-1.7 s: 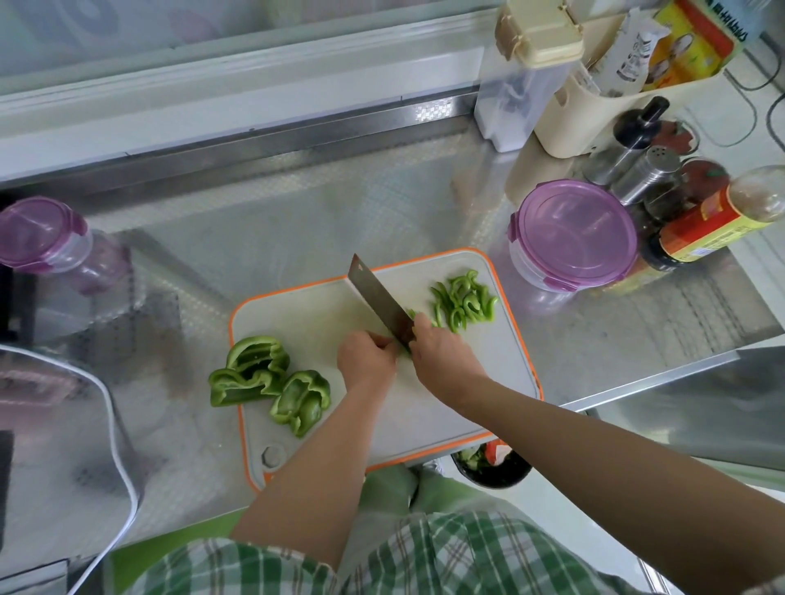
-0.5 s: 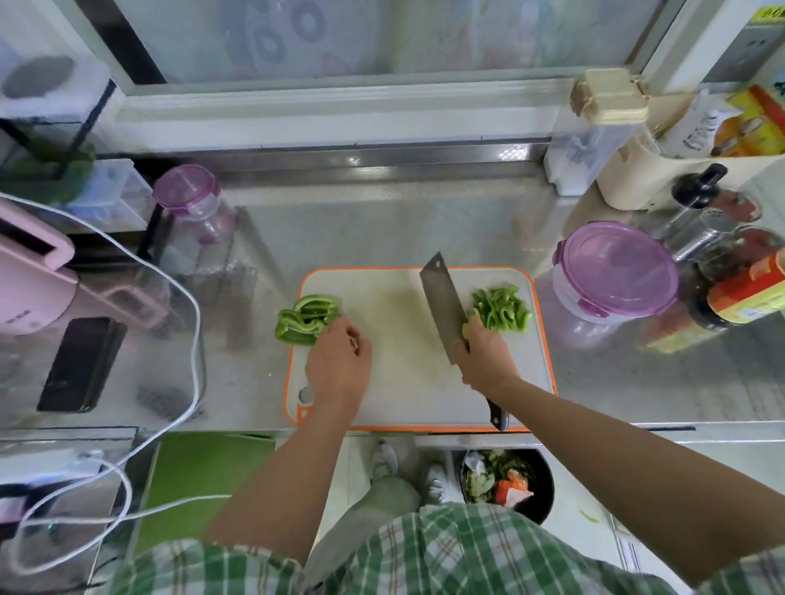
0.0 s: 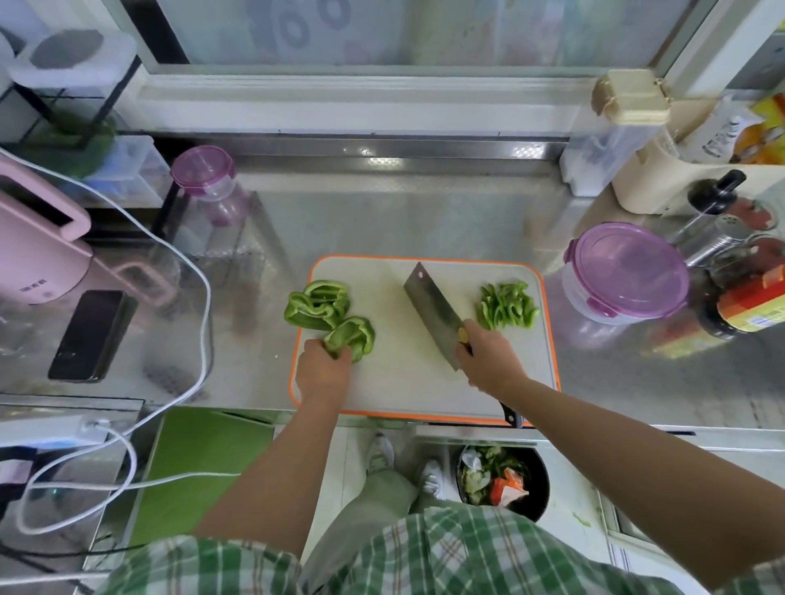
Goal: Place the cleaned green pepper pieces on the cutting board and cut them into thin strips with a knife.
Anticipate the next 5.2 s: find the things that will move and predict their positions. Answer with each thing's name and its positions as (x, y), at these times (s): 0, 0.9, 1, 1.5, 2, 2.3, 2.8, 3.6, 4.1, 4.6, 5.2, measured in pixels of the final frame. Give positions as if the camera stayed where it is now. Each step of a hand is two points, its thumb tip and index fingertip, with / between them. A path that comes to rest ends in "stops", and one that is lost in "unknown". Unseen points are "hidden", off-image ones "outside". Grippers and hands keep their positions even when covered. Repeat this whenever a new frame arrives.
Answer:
cleaver with black handle: (437, 314) (403, 307) (398, 306) (386, 296) (452, 268) (461, 289) (449, 298) (450, 303) (448, 294) (438, 296) (424, 295)
green pepper piece: (351, 336) (389, 326) (387, 328) (387, 331) (405, 308) (413, 308) (409, 279) (433, 330) stops
left hand: (343, 347)/(327, 349) (389, 323)/(383, 327) (386, 326)/(382, 329) (382, 334)/(375, 336) (379, 306)/(365, 292) (401, 306)/(412, 285) (401, 278)/(393, 276) (428, 322)/(424, 343) (424, 320)/(427, 346) (433, 322)/(429, 348) (432, 326)/(430, 346)
right hand: (462, 342)/(465, 343) (432, 342)/(434, 339) (429, 343)/(427, 336) (419, 338)/(413, 328) (461, 301)/(464, 306) (472, 317)/(472, 317) (462, 330)/(463, 331) (468, 338)/(474, 339) (464, 337)/(472, 338) (462, 339)/(463, 339) (459, 341)/(450, 331)

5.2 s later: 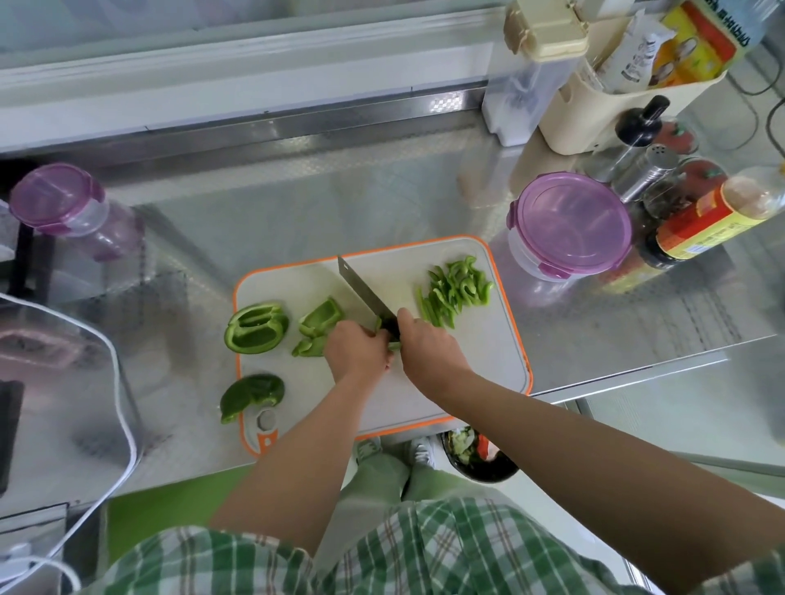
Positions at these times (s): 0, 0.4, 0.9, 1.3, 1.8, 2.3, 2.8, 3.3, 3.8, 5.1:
cleaver with black handle: (369, 299) (377, 288) (375, 300) (369, 297) (396, 282) (377, 294) (369, 300) (372, 292) (373, 298) (371, 304)
left hand: (386, 329)/(388, 353) (376, 331)/(380, 351) (374, 330)/(383, 353) (373, 331)/(376, 350) (376, 340)/(378, 352) (374, 331)/(383, 350) (372, 333)/(383, 352) (366, 339)/(373, 344) (373, 343)/(380, 352) (368, 341)/(370, 347)
right hand: (418, 341)/(406, 333) (409, 325)/(413, 323) (415, 339)/(411, 336) (410, 339)/(407, 335) (425, 323)/(424, 318) (417, 328)/(416, 323) (413, 338)/(408, 328) (404, 327)/(406, 322) (407, 335)/(407, 324) (410, 341)/(407, 329)

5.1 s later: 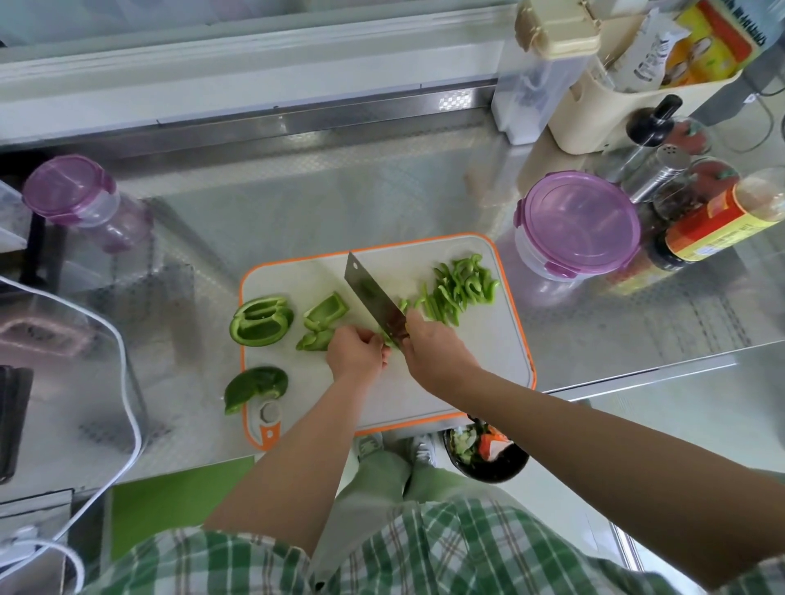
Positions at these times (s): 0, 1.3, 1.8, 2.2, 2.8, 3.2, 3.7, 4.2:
cleaver with black handle: (375, 299) (371, 301) (382, 290) (371, 300) (374, 298) (411, 274) (415, 266) (392, 269)
green pepper piece: (326, 312) (326, 312) (326, 312) (326, 312) (326, 312) (326, 312) (337, 302) (374, 305)
left hand: (372, 337)/(374, 343) (370, 345)/(379, 352) (374, 340)/(383, 350) (374, 341)/(388, 354) (378, 341)/(389, 353) (385, 330)/(387, 333) (328, 314)/(323, 299) (361, 299)/(365, 293)
right hand: (414, 337)/(411, 325) (405, 342)/(405, 337) (415, 326)/(417, 319) (406, 336)/(409, 326) (406, 339)/(409, 334) (437, 314)/(442, 310) (438, 304)/(443, 304) (418, 307)/(426, 306)

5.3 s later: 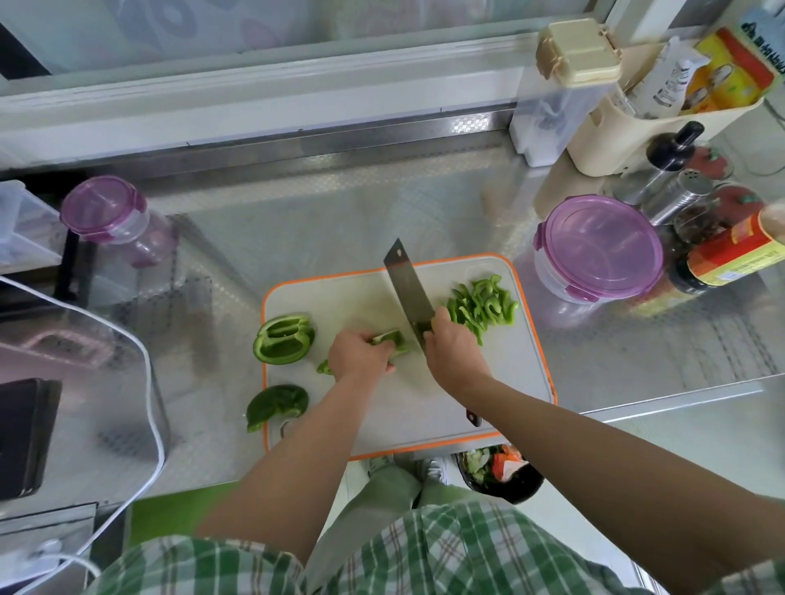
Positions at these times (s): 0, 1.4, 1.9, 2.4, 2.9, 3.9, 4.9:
cleaver with black handle: (408, 292) (392, 307) (397, 298) (392, 307) (396, 300) stops

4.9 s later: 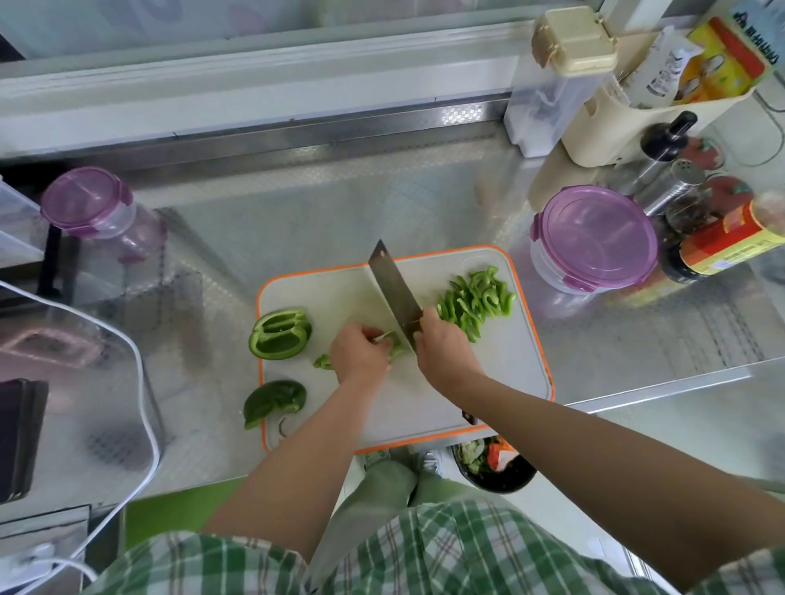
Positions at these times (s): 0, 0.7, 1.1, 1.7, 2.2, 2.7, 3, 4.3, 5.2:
cleaver with black handle: (396, 291) (379, 303) (389, 297) (381, 302) (388, 298) (386, 306) (377, 301) (394, 292) (390, 295)

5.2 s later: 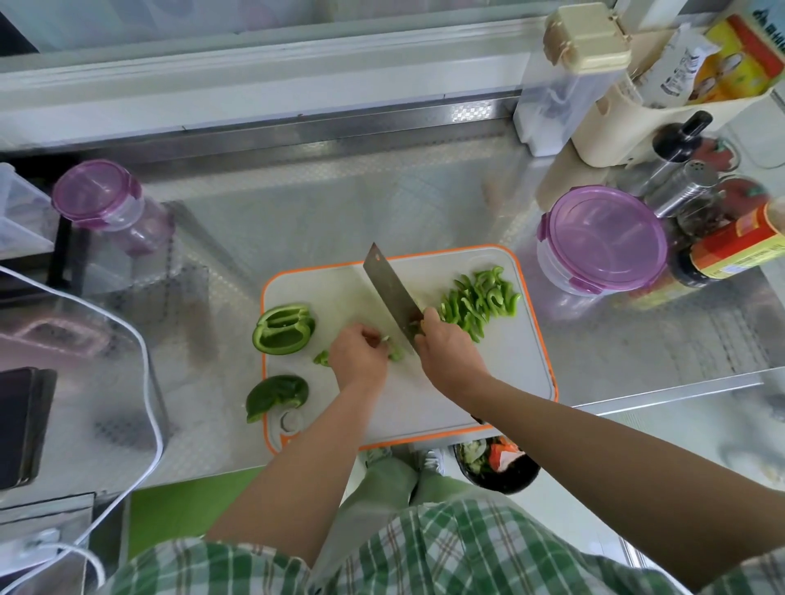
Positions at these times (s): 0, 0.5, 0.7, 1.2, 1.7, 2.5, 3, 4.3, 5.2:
cleaver with black handle: (394, 293) (373, 312) (366, 312) (392, 297) (373, 313) (400, 291) (401, 305) (388, 316) (373, 307)
small green pepper piece: (321, 358) (321, 358) (321, 358) (321, 358) (321, 358) (321, 358) (349, 359) (385, 349) (386, 346)
left hand: (387, 341)/(382, 339) (378, 345)/(380, 338) (380, 344)/(382, 340) (382, 349)/(381, 345) (383, 349)/(385, 347) (383, 348)/(384, 346) (335, 354)/(338, 339) (391, 350)/(379, 359) (386, 362)/(379, 361)
right hand: (420, 335)/(426, 333) (417, 349)/(414, 345) (422, 350)/(410, 345) (421, 335)/(425, 327) (411, 350)/(413, 348) (428, 327)/(436, 325) (427, 340)/(434, 334) (424, 347)/(426, 347) (418, 342)/(417, 339)

